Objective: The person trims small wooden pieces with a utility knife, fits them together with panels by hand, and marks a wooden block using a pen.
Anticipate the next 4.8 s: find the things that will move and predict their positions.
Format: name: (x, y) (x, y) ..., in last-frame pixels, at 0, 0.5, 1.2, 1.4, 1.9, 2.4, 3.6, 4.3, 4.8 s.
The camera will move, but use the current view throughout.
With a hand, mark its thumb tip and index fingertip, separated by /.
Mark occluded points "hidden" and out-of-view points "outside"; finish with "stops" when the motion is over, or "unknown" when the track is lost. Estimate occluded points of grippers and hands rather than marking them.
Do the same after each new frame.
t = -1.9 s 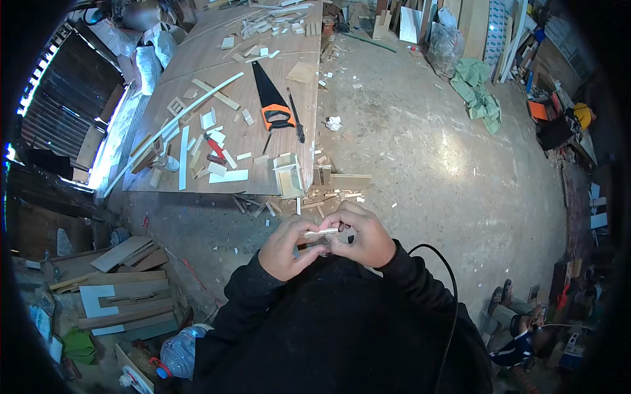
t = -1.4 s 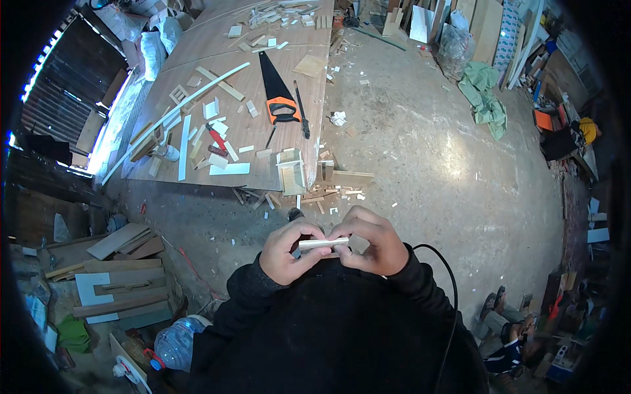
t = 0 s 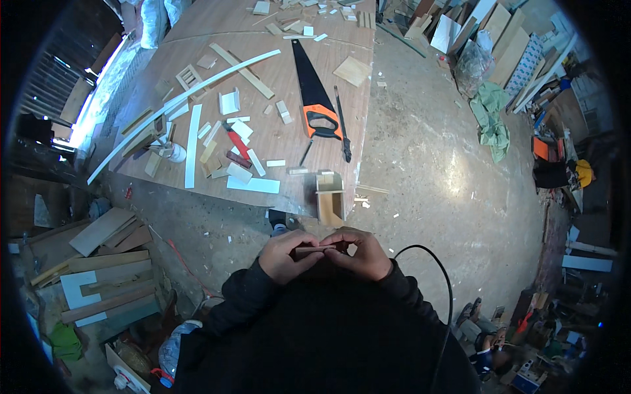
small brown plywood panel: (315, 250) (270, 202) (239, 156) (245, 147) (293, 132) (337, 147) (356, 162) (339, 160) (338, 158)
hacksaw blade with black wrapped handle: (342, 126) (342, 126) (344, 121) (358, 116) (304, 92) (357, 150) (375, 170) (352, 171) (346, 167)
left hand: (319, 253)/(315, 242) (274, 207)/(274, 199) (243, 162)/(239, 148) (250, 152)/(246, 138) (298, 137)/(294, 123) (339, 154)/(338, 138) (354, 164)/(353, 152) (334, 160)/(333, 150) (333, 157)/(332, 148)
right hand: (328, 253)/(323, 242) (286, 208)/(283, 198) (348, 151)/(355, 144) (364, 146)/(369, 137) (337, 204)/(344, 151) (362, 253)/(382, 198) (368, 263)/(390, 213) (340, 232)/(366, 192) (341, 224)/(359, 185)

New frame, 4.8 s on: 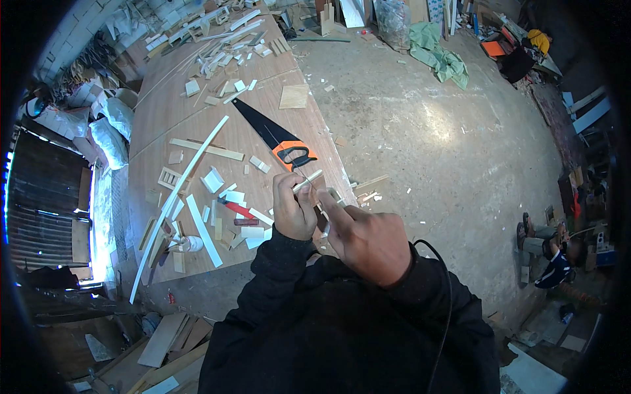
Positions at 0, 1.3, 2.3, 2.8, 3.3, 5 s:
small brown plywood panel: (308, 182) (310, 163) (318, 162) (317, 163) (305, 167) (324, 186)
hacksaw blade with black wrapped handle: (312, 187) (311, 166) (310, 157) (308, 158) (304, 164) (322, 183)
left hand: (304, 184)/(300, 178) (305, 164)/(302, 161) (308, 161)/(306, 159) (309, 160)/(303, 162) (297, 163)/(294, 165) (315, 182)/(312, 184)
right hand: (335, 230)/(329, 194) (337, 204)/(329, 170) (336, 202)/(331, 167) (335, 201)/(330, 168) (332, 207)/(324, 175) (366, 240)/(357, 207)

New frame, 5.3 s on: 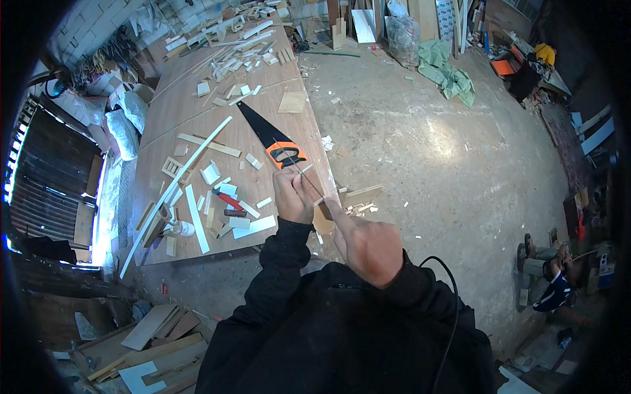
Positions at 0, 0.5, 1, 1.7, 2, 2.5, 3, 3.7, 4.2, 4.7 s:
small brown plywood panel: (307, 179) (333, 177) (327, 159) (302, 149) (269, 147) (227, 200) (219, 233) (258, 196) (261, 186) (253, 184)
hacksaw blade with black wrapped handle: (307, 178) (332, 177) (323, 157) (322, 94) (317, 99) (277, 171) (274, 169) (270, 164) stops
left hand: (300, 176)/(297, 177) (320, 171)/(318, 172) (315, 158)/(313, 158) (293, 146)/(293, 146) (268, 151)/(266, 149) (224, 195)/(225, 196) (214, 227)/(218, 229) (254, 191)/(254, 192) (255, 186)/(257, 185) (244, 232)/(248, 234)
right hand: (342, 233)/(335, 201) (364, 234)/(359, 201) (354, 214)/(351, 179) (338, 167)/(336, 124) (332, 164)/(336, 136) (289, 188)/(289, 180) (282, 191)/(284, 177) (288, 211)/(288, 203) (293, 209)/(291, 203) (276, 217)/(271, 214)

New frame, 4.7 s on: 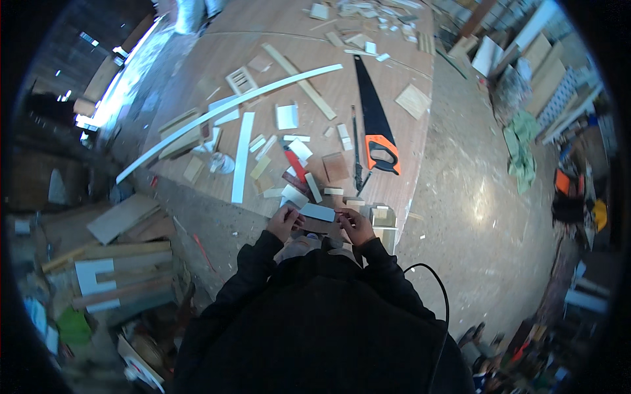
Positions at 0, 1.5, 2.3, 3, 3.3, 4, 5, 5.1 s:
small brown plywood panel: (335, 166) (332, 163) (284, 174) (128, 219) (111, 210) (99, 188) (100, 196) (103, 196)
red utility knife: (295, 164) (295, 164) (295, 164) (293, 156) (290, 157) (168, 183) (143, 200) (142, 204)
left hand: (297, 211)/(298, 214) (339, 181)/(325, 157) (291, 184)/(281, 178) (168, 217)/(156, 211) (151, 206)/(141, 199) (141, 177)/(130, 170) (145, 185)/(127, 182) (147, 187)/(130, 183)
right hand: (341, 219)/(337, 210) (357, 173)/(366, 169) (313, 172)/(317, 166) (297, 165)/(306, 159) (297, 152)/(294, 155) (186, 211)/(179, 170) (181, 225)/(148, 186) (182, 227)/(146, 188)

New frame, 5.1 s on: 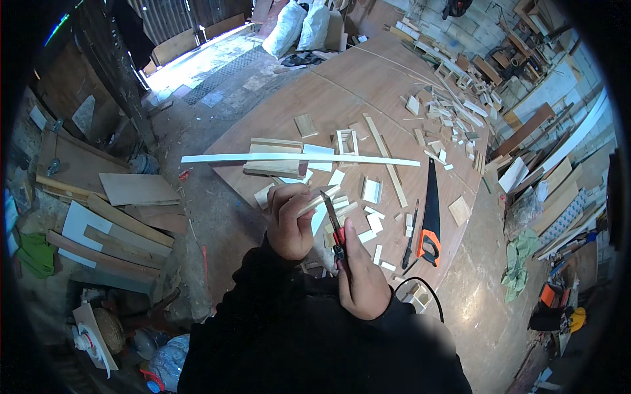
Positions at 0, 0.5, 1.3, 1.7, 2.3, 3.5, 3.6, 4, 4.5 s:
small brown plywood panel: (317, 201) (317, 202) (326, 201) (328, 198) (310, 190) (317, 190) stops
red utility knife: (335, 229) (334, 227) (340, 223) (342, 218) (354, 206) (337, 218) (337, 219) (338, 217) (339, 212)
left hand: (310, 207)/(307, 197) (311, 207)/(308, 199) (318, 209)/(318, 196) (321, 206)/(322, 195) (302, 198)/(299, 190) (313, 196)/(309, 186) (315, 197)/(309, 187) (316, 199)/(312, 186) (315, 200)/(316, 190)
right hand: (344, 262)/(353, 218) (343, 269)/(350, 219) (348, 263)/(356, 213) (350, 258)/(354, 208) (357, 245)/(366, 199) (345, 255)/(352, 209) (345, 256)/(349, 210) (344, 254)/(350, 208) (346, 250)/(351, 203)

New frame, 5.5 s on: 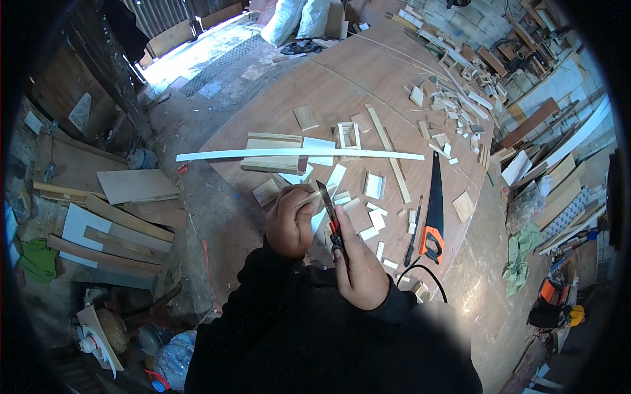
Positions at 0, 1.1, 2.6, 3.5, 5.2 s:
small brown plywood panel: (314, 197) (314, 189) (317, 195) (323, 211) (413, 340)
red utility knife: (332, 219) (326, 211) (334, 223) (331, 237) (442, 329)
left hand: (313, 203)/(308, 191) (310, 195)/(306, 188) (317, 200)/(311, 193) (314, 219)/(313, 210) (419, 337)/(414, 329)
right hand: (341, 254)/(344, 205) (334, 258)/(340, 206) (339, 263)/(348, 212) (335, 275)/(345, 227) (422, 344)/(426, 333)

